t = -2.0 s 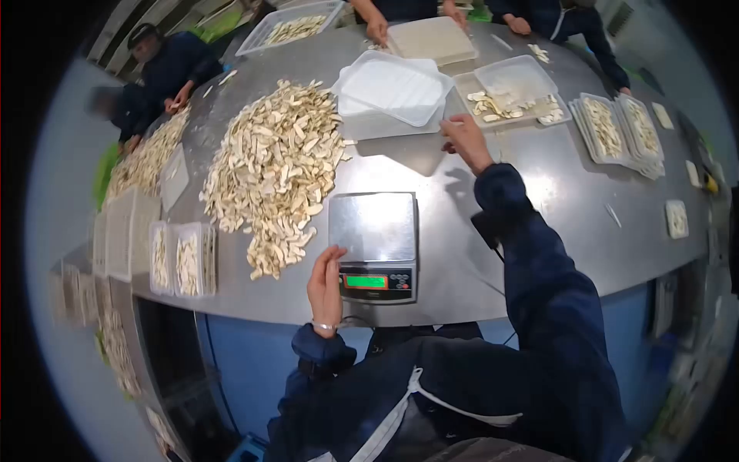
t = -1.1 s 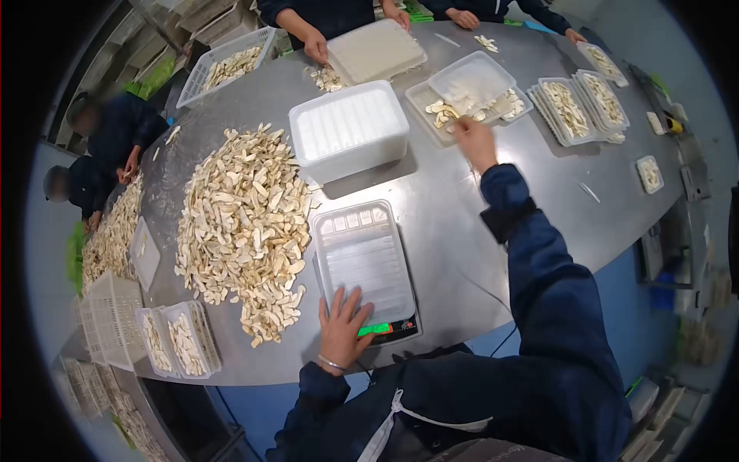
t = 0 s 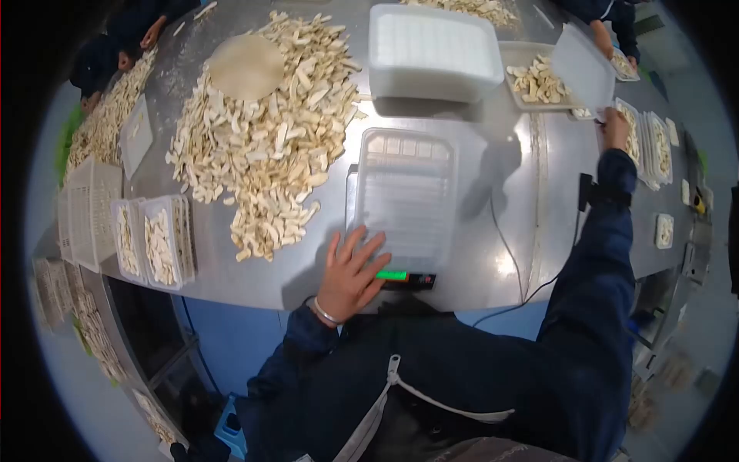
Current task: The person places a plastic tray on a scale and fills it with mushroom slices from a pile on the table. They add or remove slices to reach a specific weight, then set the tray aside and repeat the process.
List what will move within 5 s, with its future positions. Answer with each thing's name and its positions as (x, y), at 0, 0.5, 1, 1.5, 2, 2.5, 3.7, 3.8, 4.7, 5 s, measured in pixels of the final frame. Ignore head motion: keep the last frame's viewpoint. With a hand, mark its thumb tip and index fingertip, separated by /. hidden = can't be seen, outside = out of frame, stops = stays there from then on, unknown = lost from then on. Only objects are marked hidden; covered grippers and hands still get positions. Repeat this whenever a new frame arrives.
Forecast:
clear plastic tray: (583, 69) (404, 201) (409, 196) (408, 206) stops
clear plastic tray: (161, 243) (161, 243) (161, 243) (161, 243) (161, 243) (161, 243) (279, 180) (344, 183) (408, 158) (462, 48)
batch of mushroom slices: (159, 246) (159, 246) (159, 246) (159, 246) (159, 246) (159, 246) (264, 187) (334, 188) (404, 217) (410, 213)
left hand: (378, 280)/(387, 256) (316, 301)/(310, 282) (301, 319)/(295, 304) (263, 307)/(254, 295) (182, 308)/(181, 306) (147, 285)/(157, 288) (205, 261)/(209, 253) (249, 241)/(251, 239) (342, 222)/(334, 182) (326, 227)/(318, 207)
right hand: (605, 108)/(602, 109) (471, 162)/(463, 152) (477, 249)/(482, 233) (433, 270)/(446, 243) (439, 267)/(455, 239) (506, 271)/(516, 253) (444, 250)/(432, 230) (458, 236)/(445, 220) (502, 200)/(506, 194) (532, 112)/(535, 111)

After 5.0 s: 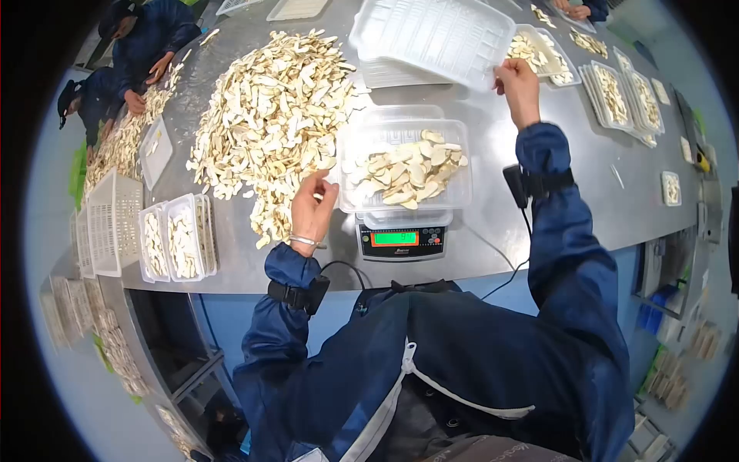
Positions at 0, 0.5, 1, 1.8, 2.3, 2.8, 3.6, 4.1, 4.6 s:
clear plastic tray: (405, 164) (393, 158) (370, 168) (387, 173) stops
batch of mushroom slices: (408, 169) (393, 162) (356, 165) (344, 176) stops
large handful of mushroom slices: hidden hidden hidden hidden hidden (260, 183) (262, 192) (254, 195) (303, 174)
left hand: (335, 187)/(327, 173) (332, 186)/(335, 184) (303, 204)/(305, 198) (316, 204)/(310, 194) (214, 179)/(191, 175) (221, 151)/(211, 155) (266, 211)/(239, 170) (252, 214)/(241, 184) (288, 207)/(277, 157)
right hand: (496, 68)/(499, 68) (498, 111)/(496, 108) (447, 185)/(454, 176) (443, 126)/(435, 116) (278, 234)/(274, 190) (292, 202)/(304, 165) (270, 202)/(270, 166) (256, 211)/(247, 179) (302, 208)/(304, 164)

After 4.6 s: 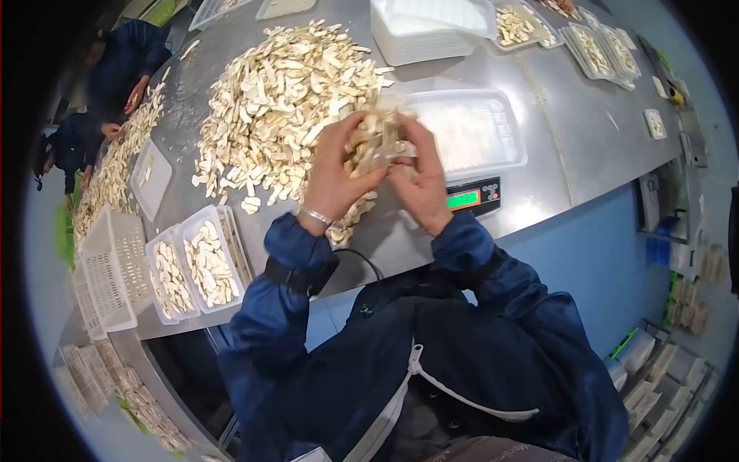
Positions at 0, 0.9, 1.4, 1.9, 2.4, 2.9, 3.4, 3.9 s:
large handful of mushroom slices: (376, 141) (456, 134) stops
small handful of mushroom slices: hidden (330, 220) (335, 212) (307, 188) (447, 117) (455, 122) stops
few mushroom slices: hidden hidden hidden hidden (495, 121) (563, 152) (398, 216) hidden
left hand: (381, 170)/(361, 116) (332, 255)/(287, 231) (337, 231)/(300, 195) (301, 201)/(290, 184) (440, 125)/(434, 100) (309, 181)/(296, 172) (288, 205)/(281, 202) (350, 184)/(349, 176)
right hand: (396, 169)/(401, 119) (506, 220)/(495, 212) (365, 223)/(364, 184) (318, 196)/(321, 173) (475, 132)/(482, 104) (562, 161)/(557, 137) (397, 234)/(385, 214) (436, 185)/(435, 148)

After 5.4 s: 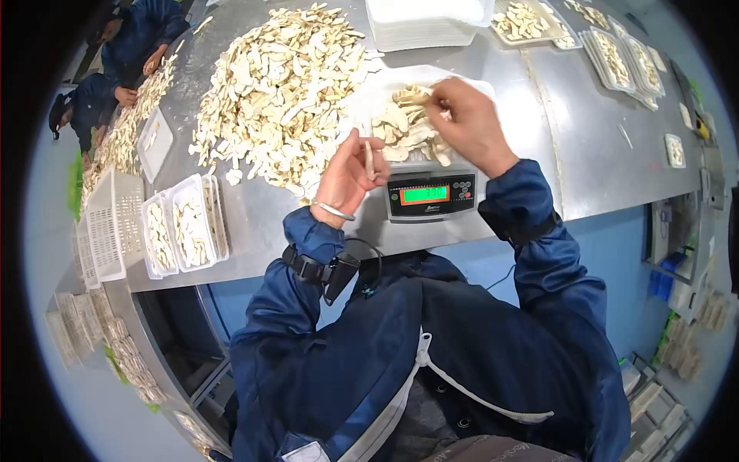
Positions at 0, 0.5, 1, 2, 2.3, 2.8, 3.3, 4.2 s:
large handful of mushroom slices: (416, 124) (416, 124) (416, 124) (416, 124) (431, 122) (438, 120) (435, 120) (429, 126)
few mushroom slices: (369, 159) (264, 161) (250, 154) hidden hidden hidden hidden hidden
left hand: (352, 131)/(378, 145) (248, 149)/(262, 140) (240, 145)/(241, 132) (368, 161)/(366, 132) (412, 146)/(406, 100) (425, 136)/(415, 99) (426, 132)/(425, 104) (368, 143)/(350, 119)
right hand: (429, 107)/(435, 101) (522, 130)/(519, 121) (534, 157)/(530, 150) (458, 139)/(454, 117) (467, 131)/(464, 101) (474, 162)/(461, 122) (456, 147)/(451, 117) (493, 137)/(495, 131)

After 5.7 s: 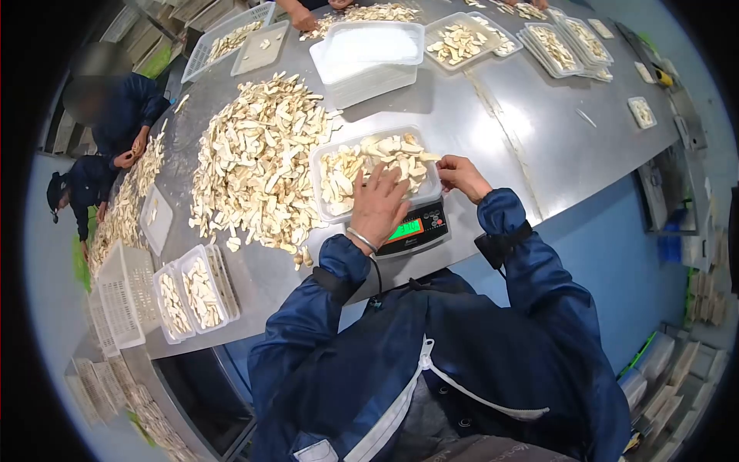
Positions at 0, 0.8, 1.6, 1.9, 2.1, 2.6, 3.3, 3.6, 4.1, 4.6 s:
clear plastic tray: (379, 173) (450, 153) (564, 43) (558, 42) stops
clear plastic tray: (376, 177) (446, 159) (562, 47) (557, 47) (560, 44) hidden hidden hidden hidden hidden
clear plastic tray: (373, 44) (373, 44) (373, 44) (373, 44) (373, 44) (371, 46) (395, 166) (392, 177) stops
large handful of mushroom slices: (376, 169) (446, 151) (564, 42) (559, 41) stops
left hand: (405, 204)/(405, 182) (327, 212)/(326, 193) (366, 222)/(352, 215) (387, 209)/(373, 201) (391, 201)/(382, 190) (330, 252)/(326, 240) (399, 241)/(385, 202) (401, 236)/(401, 215) (395, 237)/(391, 218) (375, 241)/(367, 229)
right hand: (436, 172)/(435, 172) (508, 176)/(505, 176) (576, 71)/(574, 71) (573, 71)/(571, 71) (574, 76)/(574, 75) (422, 54)/(429, 62) (394, 112)/(391, 107) (385, 59)/(378, 53) (373, 65)/(370, 62) (369, 58)/(364, 55)

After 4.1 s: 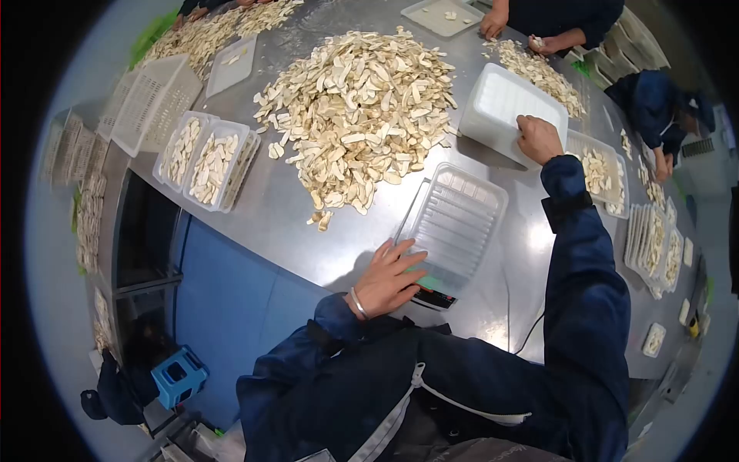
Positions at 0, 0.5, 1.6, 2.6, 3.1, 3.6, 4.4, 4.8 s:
clear plastic tray: (522, 106) (521, 104) (455, 223) (472, 221) (472, 221) (472, 221) (473, 212) (458, 210)
left hand: (413, 290)/(424, 275) (397, 283)/(400, 268) (292, 239)/(297, 227) (316, 288)/(320, 278) (315, 296)/(318, 284) (319, 288)/(320, 274) (403, 260)/(398, 251) (403, 254)/(397, 250)
right hand: (525, 135)/(525, 129) (529, 127)/(527, 120) (449, 270)/(447, 260) (457, 287)/(470, 275) (457, 284)/(472, 273) (489, 305)/(491, 296) (515, 260)/(518, 257) (507, 252)/(508, 248)

